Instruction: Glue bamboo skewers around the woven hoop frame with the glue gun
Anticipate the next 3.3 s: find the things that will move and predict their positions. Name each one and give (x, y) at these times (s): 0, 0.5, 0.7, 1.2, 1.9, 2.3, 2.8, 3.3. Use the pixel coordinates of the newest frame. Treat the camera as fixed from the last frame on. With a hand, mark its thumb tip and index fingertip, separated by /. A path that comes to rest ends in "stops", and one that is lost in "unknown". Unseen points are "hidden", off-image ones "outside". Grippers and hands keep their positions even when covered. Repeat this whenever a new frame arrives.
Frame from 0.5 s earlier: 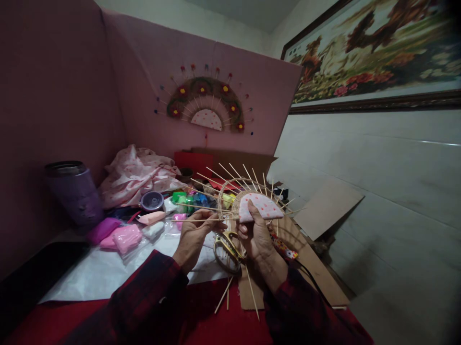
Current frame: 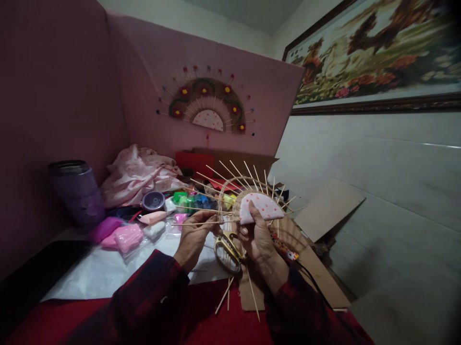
left hand: (220, 215)/(220, 216) (221, 216)/(221, 217) (221, 217)/(222, 217) (219, 216)/(220, 214) (203, 205)/(203, 208) (191, 198)/(193, 199) (186, 195)/(185, 197) (180, 189)/(184, 194)

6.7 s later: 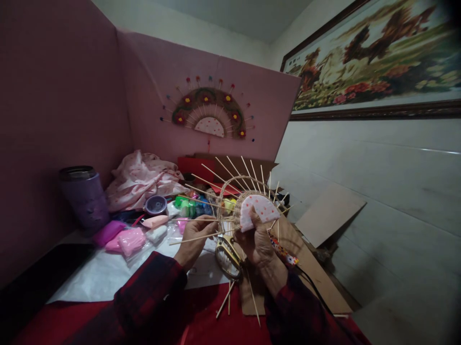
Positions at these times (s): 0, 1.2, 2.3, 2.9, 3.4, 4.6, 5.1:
woven fan-shaped hoop frame with bamboo skewers and pink dotted center: (253, 203) hidden (302, 206) (298, 207) hidden (297, 209) (282, 211)
left hand: (220, 222)/(220, 224) (224, 237)/(218, 249) (210, 237)/(198, 247) (240, 275)/(233, 296) (189, 234)/(194, 239) (236, 319)/(222, 325) (218, 215)/(215, 222)

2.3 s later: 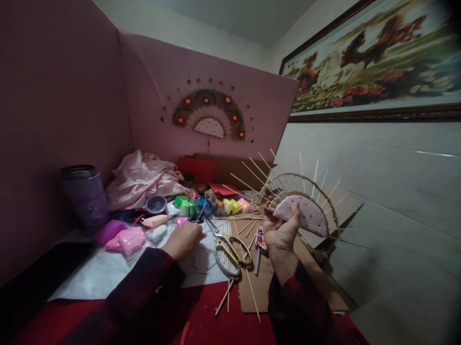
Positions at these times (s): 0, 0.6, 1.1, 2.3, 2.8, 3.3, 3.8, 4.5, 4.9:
woven fan-shaped hoop frame with bamboo skewers and pink dotted center: (300, 205) (296, 207) hidden (295, 208) (281, 211) (268, 228) (211, 241) (183, 236) (190, 243)
left hand: (210, 236)/(198, 246) (240, 273)/(233, 293) (189, 234)/(194, 239) (235, 314)/(222, 321) (218, 214)/(215, 221) (232, 225)/(238, 232) (203, 205)/(210, 208) (180, 201)/(183, 206) (187, 205)/(184, 208)

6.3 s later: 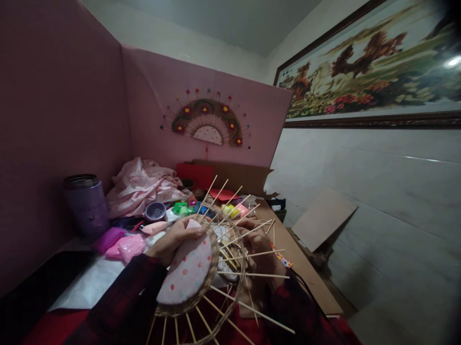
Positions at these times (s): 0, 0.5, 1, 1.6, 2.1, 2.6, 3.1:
woven fan-shaped hoop frame with bamboo skewers and pink dotted center: (197, 267) (192, 263) (187, 260) (183, 271) (180, 280) (182, 282) (186, 282)
left hand: (207, 231)/(206, 224) (200, 226)/(199, 221) (195, 223)/(199, 213) (186, 233)/(200, 210) (182, 234)/(196, 217) (185, 235)/(202, 212) (190, 236)/(204, 210)
right hand: (239, 221)/(235, 215) (238, 225)/(236, 226) (241, 222)/(242, 229) (234, 227)/(237, 231) (229, 234)/(232, 238) (253, 212)/(256, 224) (268, 213)/(272, 225)

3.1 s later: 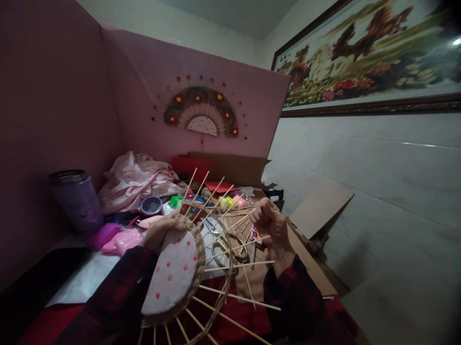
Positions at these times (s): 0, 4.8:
right hand: (264, 203)/(269, 214) (241, 223)/(225, 229)

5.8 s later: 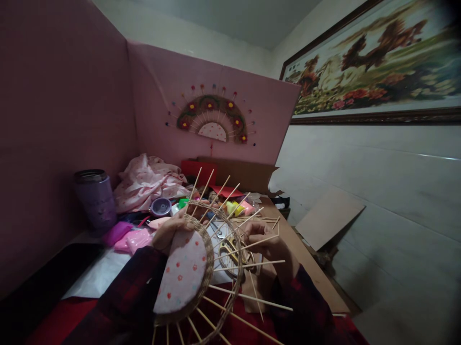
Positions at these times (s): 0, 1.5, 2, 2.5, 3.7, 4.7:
woven fan-shaped hoop frame with bamboo skewers and pink dotted center: (193, 273) (192, 272) (193, 266) (188, 259) (185, 256) (186, 251)
left hand: (194, 229)/(206, 202) (196, 227)/(210, 203) (194, 222)/(206, 201) (188, 217)/(198, 199) (184, 215)/(194, 199) (180, 212)/(189, 193)

